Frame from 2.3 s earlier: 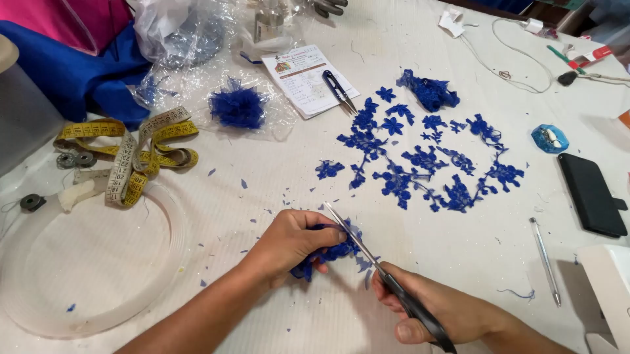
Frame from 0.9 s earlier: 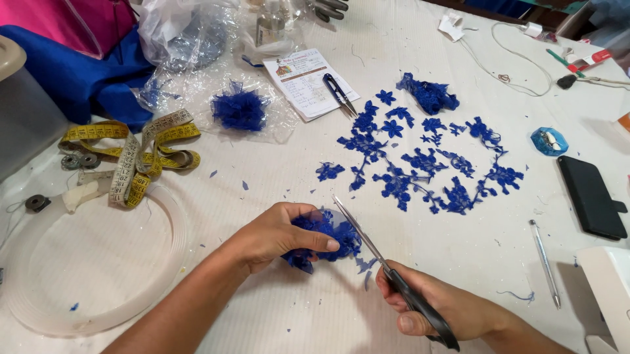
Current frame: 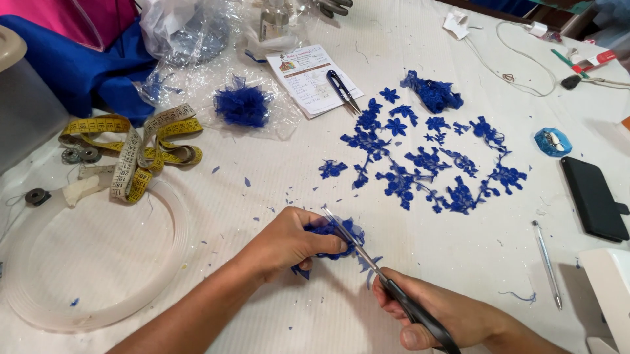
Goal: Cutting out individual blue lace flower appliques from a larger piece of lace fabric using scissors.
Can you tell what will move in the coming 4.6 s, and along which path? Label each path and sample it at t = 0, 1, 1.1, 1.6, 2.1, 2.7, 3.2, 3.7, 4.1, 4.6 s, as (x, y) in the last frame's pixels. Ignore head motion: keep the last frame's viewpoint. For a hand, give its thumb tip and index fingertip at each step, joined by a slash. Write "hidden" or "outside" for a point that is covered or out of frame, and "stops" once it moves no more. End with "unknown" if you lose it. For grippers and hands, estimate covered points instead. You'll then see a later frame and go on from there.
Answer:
large black-handled scissors: (387, 281) (386, 280) (386, 280) (386, 280) (386, 281) (411, 267) (434, 309) (438, 309) (446, 319) (441, 319)
blue floral lace piece with sheer mesh: (335, 241) (336, 241) (336, 241) (336, 241) (336, 241) (330, 230) (342, 235) (364, 248) (358, 242) (358, 241)
left hand: (347, 246)/(345, 245) (349, 245)/(348, 246) (349, 246)/(348, 247) (348, 246)/(348, 246) (347, 246)/(346, 246) (308, 233)/(304, 227) (325, 211)/(326, 209) (362, 234)/(360, 239) (379, 274)/(378, 270) (385, 251)/(368, 257)
right hand: (404, 331)/(374, 305) (400, 332)/(377, 306) (398, 332)/(376, 306) (398, 333)/(377, 305) (397, 330)/(378, 307) (422, 309)/(398, 294) outside/(415, 333) (457, 330)/(425, 338) (476, 347)/(422, 349) (472, 353)/(419, 349)

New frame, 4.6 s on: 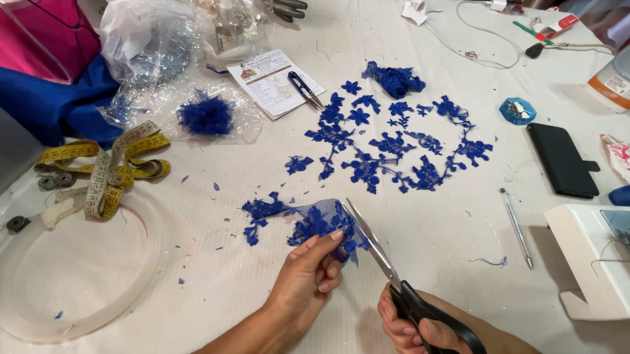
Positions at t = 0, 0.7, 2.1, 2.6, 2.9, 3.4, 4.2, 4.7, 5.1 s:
large black-handled scissors: (401, 289) (399, 295) (379, 281) (379, 280) (377, 279) (377, 278) (373, 279) stops
left hand: (342, 232)/(329, 240) (325, 215)/(323, 216) (313, 208)/(322, 221) (324, 239)/(324, 214) (326, 239)/(323, 218) (326, 240)/(323, 214) (327, 244)/(325, 223) (321, 252)/(325, 224) (325, 254)/(326, 223)
right hand: (423, 314)/(387, 321) (383, 303)/(392, 326) (385, 326)/(367, 304) (387, 324)/(370, 304) (387, 322)/(371, 304) (387, 320)/(369, 303) (385, 322)/(365, 300) unknown

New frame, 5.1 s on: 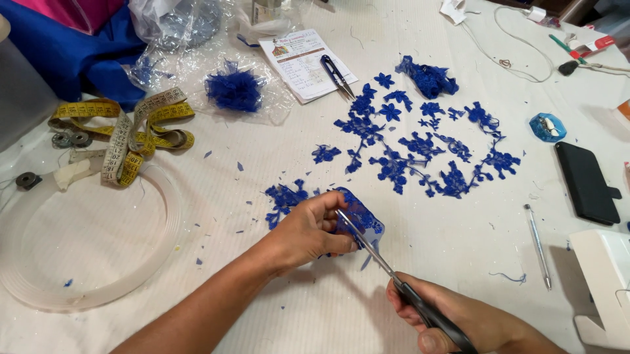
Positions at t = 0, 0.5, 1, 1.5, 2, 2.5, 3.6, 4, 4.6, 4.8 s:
large black-handled scissors: (398, 281) (396, 280) (396, 280) (397, 278) (398, 278) (399, 278) (404, 267) (398, 273) stops
left hand: (354, 250)/(357, 219) (360, 247)/(358, 220) (360, 247)/(360, 220) (361, 245)/(363, 213) (360, 246)/(362, 212) (352, 208)/(351, 201) (355, 218)/(342, 200) (361, 224)/(362, 224) (360, 225)/(361, 227) (361, 227)/(356, 226)

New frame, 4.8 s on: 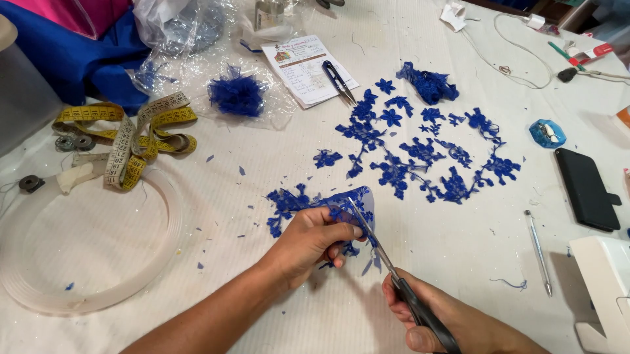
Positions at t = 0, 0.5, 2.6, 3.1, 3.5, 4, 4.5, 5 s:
large black-handled scissors: (398, 277) (397, 277) (397, 283) (398, 281) (400, 282) (419, 270) (440, 262) (419, 250)
blue floral lace piece with sheer mesh: (340, 214) (340, 215) (333, 221) (333, 220) (338, 223) (350, 228) (355, 229) (349, 224)
left hand: (361, 232)/(356, 232) (361, 232)/(355, 230) (359, 249)/(355, 251) (361, 234)/(357, 236) (333, 192)/(343, 197) (334, 231)/(327, 254) (376, 224)/(374, 211) (375, 204)/(373, 205)
right hand: (404, 327)/(384, 305) (402, 325)/(385, 306) (412, 337)/(390, 311) (417, 336)/(393, 311) (401, 322)/(380, 308) (410, 318)/(401, 293) (441, 318)/(421, 286) (418, 297)/(400, 272)

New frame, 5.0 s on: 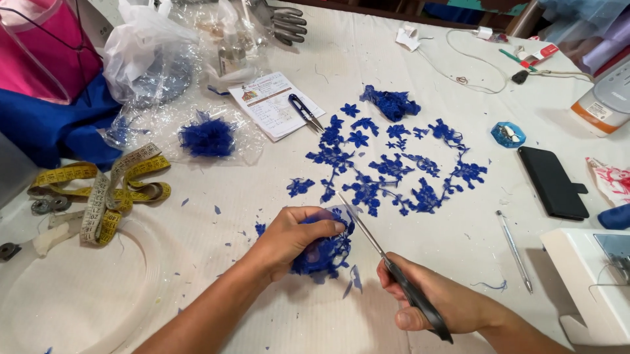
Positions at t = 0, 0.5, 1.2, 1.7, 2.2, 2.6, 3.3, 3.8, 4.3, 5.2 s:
large black-handled scissors: (390, 265) (378, 268) stops
blue floral lace piece with sheer mesh: (321, 249) (322, 252) (324, 255) (323, 254) (321, 250) (322, 254) (323, 255) (326, 256) (330, 257) (333, 259)
right hand: (390, 314)/(378, 289) (376, 316)/(366, 290) (369, 311)/(367, 292) (371, 308)/(365, 291) (386, 315)/(371, 296) (380, 315)/(368, 296) (381, 312)/(366, 295) (376, 312)/(366, 293) (370, 309)/(365, 292) (368, 315)/(362, 292)

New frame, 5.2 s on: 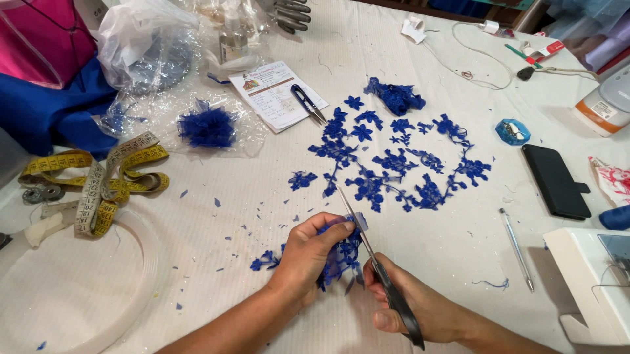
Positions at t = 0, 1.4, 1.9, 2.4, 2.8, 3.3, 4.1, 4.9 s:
large black-handled scissors: (379, 267) (379, 267) (378, 265) (378, 268) (379, 269) (380, 272) (379, 273) (382, 280)
blue floral lace piece with sheer mesh: (337, 256) (343, 259) (343, 258) (326, 251) (325, 253) (321, 252) (321, 257) (315, 261)
left hand: (352, 223)/(349, 225) (355, 224)/(354, 228) (354, 225)/(354, 226) (344, 220)/(343, 219) (346, 225)/(344, 222) (343, 224)/(341, 223) (347, 235)/(345, 232) (343, 248)/(345, 247)
right hand: (372, 313)/(365, 289) (370, 311)/(363, 286) (368, 309)/(364, 288) (384, 314)/(368, 293) (383, 315)/(368, 294) (385, 318)/(370, 296) (389, 317)/(370, 298) (402, 324)/(371, 302)

